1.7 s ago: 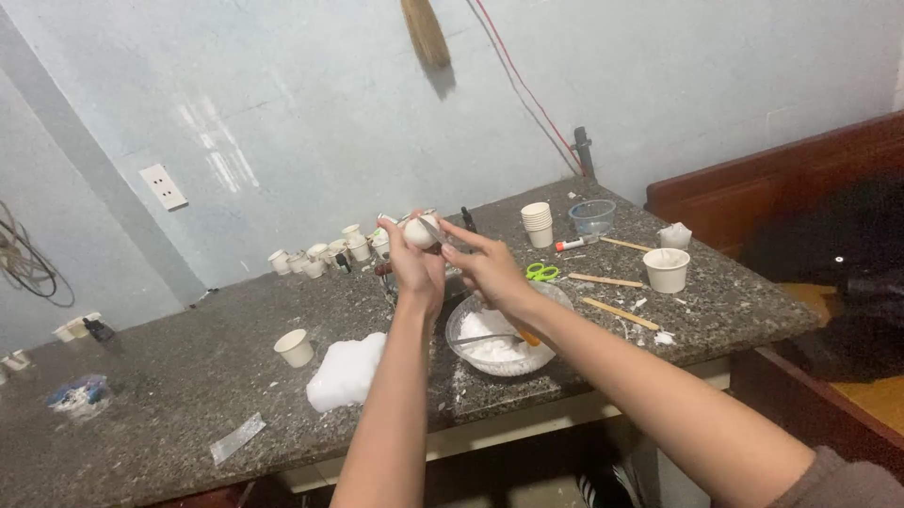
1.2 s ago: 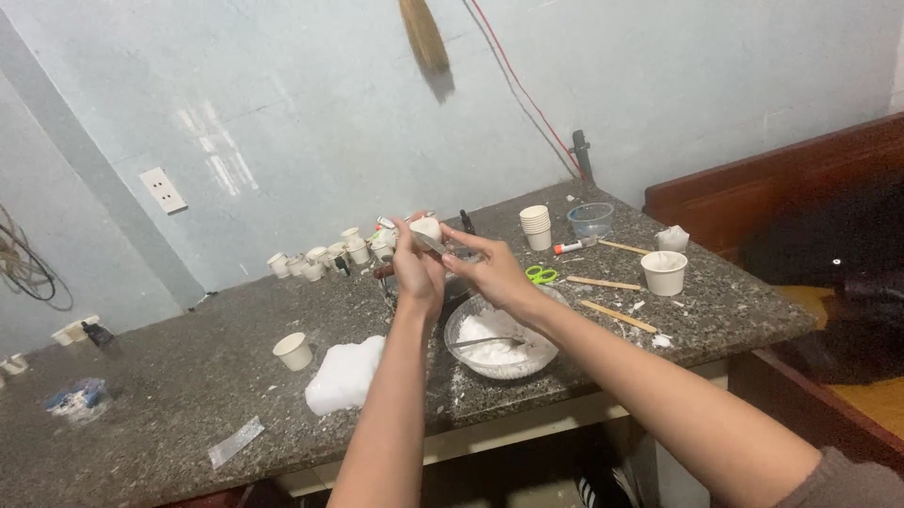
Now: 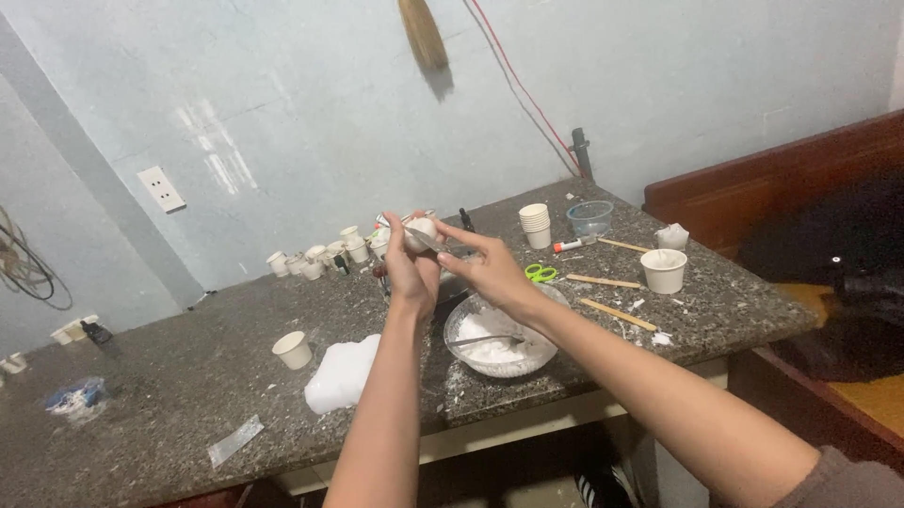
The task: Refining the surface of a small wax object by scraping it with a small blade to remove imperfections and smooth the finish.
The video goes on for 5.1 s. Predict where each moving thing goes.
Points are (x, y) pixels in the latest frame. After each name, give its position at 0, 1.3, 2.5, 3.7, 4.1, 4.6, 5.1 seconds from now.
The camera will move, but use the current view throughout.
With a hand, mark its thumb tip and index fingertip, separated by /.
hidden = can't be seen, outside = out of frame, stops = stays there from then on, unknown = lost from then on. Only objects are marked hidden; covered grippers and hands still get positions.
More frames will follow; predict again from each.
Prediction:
left hand: (386, 212)/(423, 212) (404, 200)/(425, 205) (395, 199)/(420, 203) (407, 199)/(429, 213) (365, 224)/(425, 212) (368, 221)/(428, 212) (399, 205)/(431, 211)

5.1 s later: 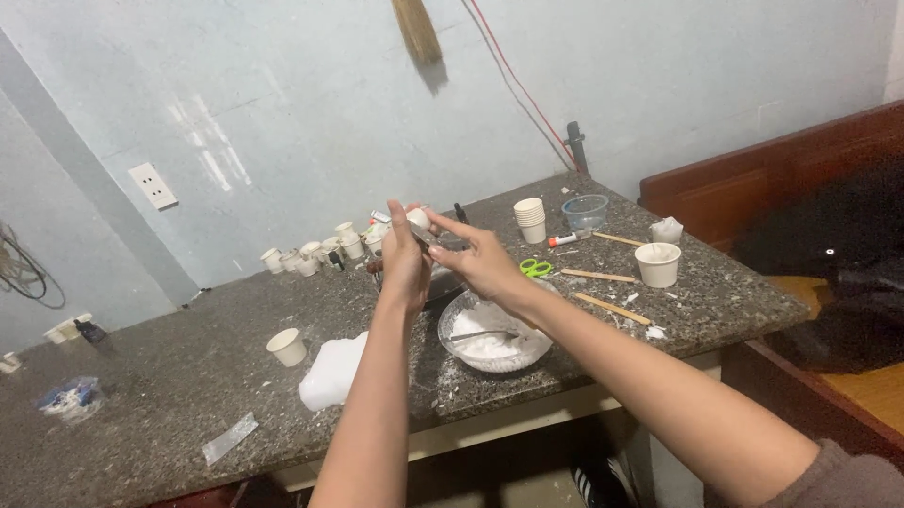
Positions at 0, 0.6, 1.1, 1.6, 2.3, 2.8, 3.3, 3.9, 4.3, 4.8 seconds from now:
small knife with orange handle: (468, 274) (462, 271) (472, 272) (458, 275) (460, 274) (468, 276) (486, 276) (482, 278) (473, 279) (461, 278)
left hand: (392, 200)/(425, 206) (394, 197)/(411, 207) (394, 196)/(416, 205) (376, 194)/(396, 199) (376, 192)/(405, 204) (392, 203)/(413, 219) (348, 221)/(408, 210) (369, 212)/(423, 212) (396, 213)/(418, 204) (364, 210)/(411, 200)
right hand: (425, 253)/(423, 213) (422, 256)/(416, 218) (434, 246)/(426, 216) (430, 258)/(425, 217) (426, 255)/(419, 222) (434, 263)/(422, 238) (454, 243)/(445, 225) (445, 250)/(440, 227) (435, 257)/(431, 215) (429, 259)/(427, 220)

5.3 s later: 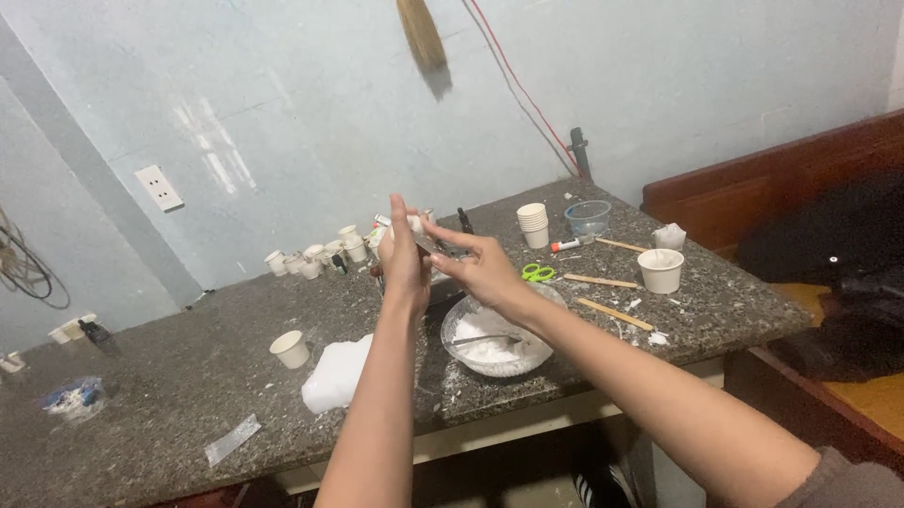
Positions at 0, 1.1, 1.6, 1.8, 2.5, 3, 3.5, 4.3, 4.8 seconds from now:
small rounded white wax object: (410, 229) (416, 229) (421, 232) (429, 227) (416, 233) (417, 231) (406, 236) hidden hidden
left hand: (395, 199)/(420, 215) (362, 224)/(426, 205) (371, 216)/(431, 211) (413, 200)/(445, 215) (403, 205)/(434, 227) (404, 196)/(437, 222) (418, 198)/(430, 226) (403, 196)/(420, 229) (403, 194)/(423, 229)

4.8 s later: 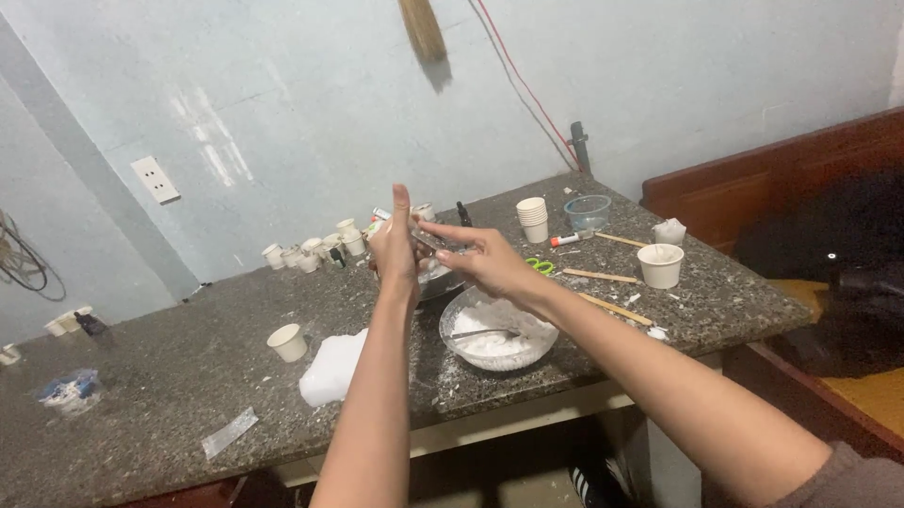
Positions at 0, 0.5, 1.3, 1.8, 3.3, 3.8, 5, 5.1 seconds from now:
small rounded white wax object: hidden (417, 231) (412, 214) (418, 216) (421, 233) (417, 226) (427, 216) (427, 215)
small knife with orange handle: (470, 270) (482, 270) (486, 263) (474, 267) (493, 263) (486, 264) (476, 270) (476, 271)
left hand: (402, 188)/(422, 223) (380, 207)/(443, 221) (383, 196)/(419, 193) (373, 196)/(431, 192) (371, 202)/(441, 220) (403, 212)/(431, 204) (418, 197)/(449, 222) (413, 193)/(445, 216)
right hand: (437, 256)/(424, 225) (447, 250)/(435, 221) (458, 230)/(454, 210) (437, 248)/(437, 211) (461, 239)/(453, 214) (458, 233)/(451, 219) (442, 246)/(436, 215) (440, 246)/(435, 215)

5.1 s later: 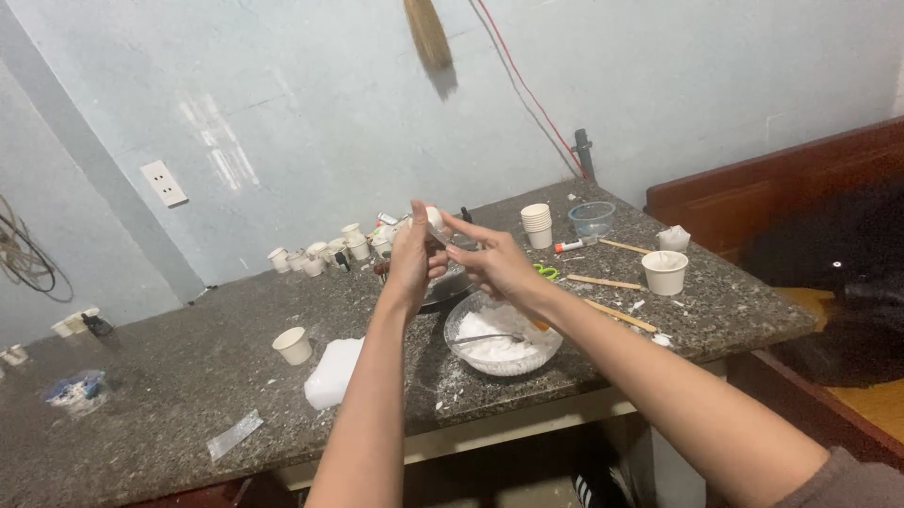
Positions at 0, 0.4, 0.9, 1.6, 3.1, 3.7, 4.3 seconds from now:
small rounded white wax object: (432, 220) (424, 224) (417, 231) (424, 236) (432, 234) (430, 226) (422, 234)
small knife with orange handle: (480, 275) (469, 280) (469, 276) (503, 263) (502, 261) (486, 274) (482, 277)
left hand: (419, 199)/(450, 221) (410, 198)/(433, 214) (419, 199)/(432, 219) (407, 219)/(441, 207) (450, 250)/(446, 213) (453, 219)/(442, 225) (472, 237)/(463, 234)
right hand: (445, 251)/(440, 220) (437, 258)/(435, 221) (437, 258)/(428, 228) (477, 228)/(472, 220) (474, 228)/(467, 225) (450, 253)/(447, 220) (445, 262)/(438, 235)

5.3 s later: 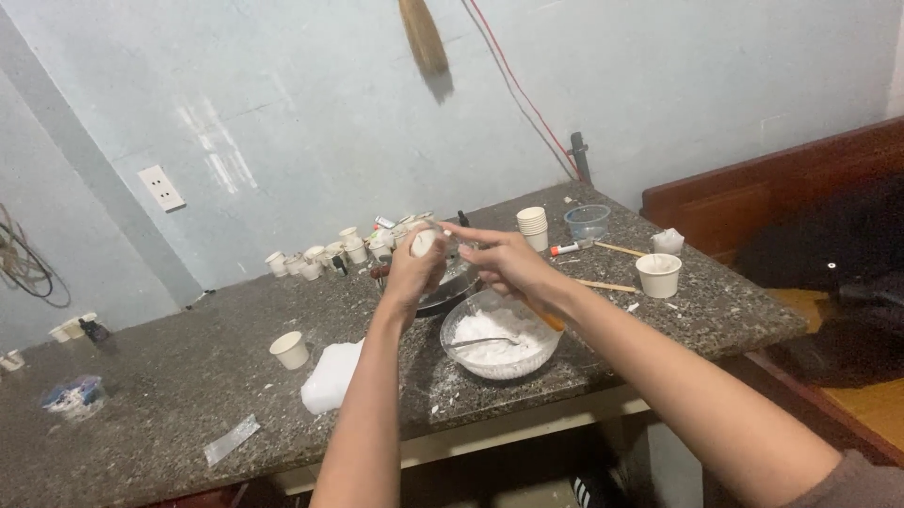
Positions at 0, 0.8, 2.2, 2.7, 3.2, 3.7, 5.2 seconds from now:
small rounded white wax object: (425, 244) (426, 261) (422, 264) (420, 269) (419, 270) (430, 253) (424, 255)
left hand: (450, 233)/(449, 236) (417, 237)/(433, 226) (408, 249)/(433, 251) (404, 246)/(435, 256) (395, 247)/(436, 259) (423, 223)/(452, 243) (416, 222)/(436, 259)
right hand: (458, 251)/(446, 233) (463, 257)/(455, 243) (451, 264)/(460, 253) (461, 262)/(458, 271) (448, 250)/(453, 278) (445, 248)/(448, 239) (441, 257)/(436, 243)

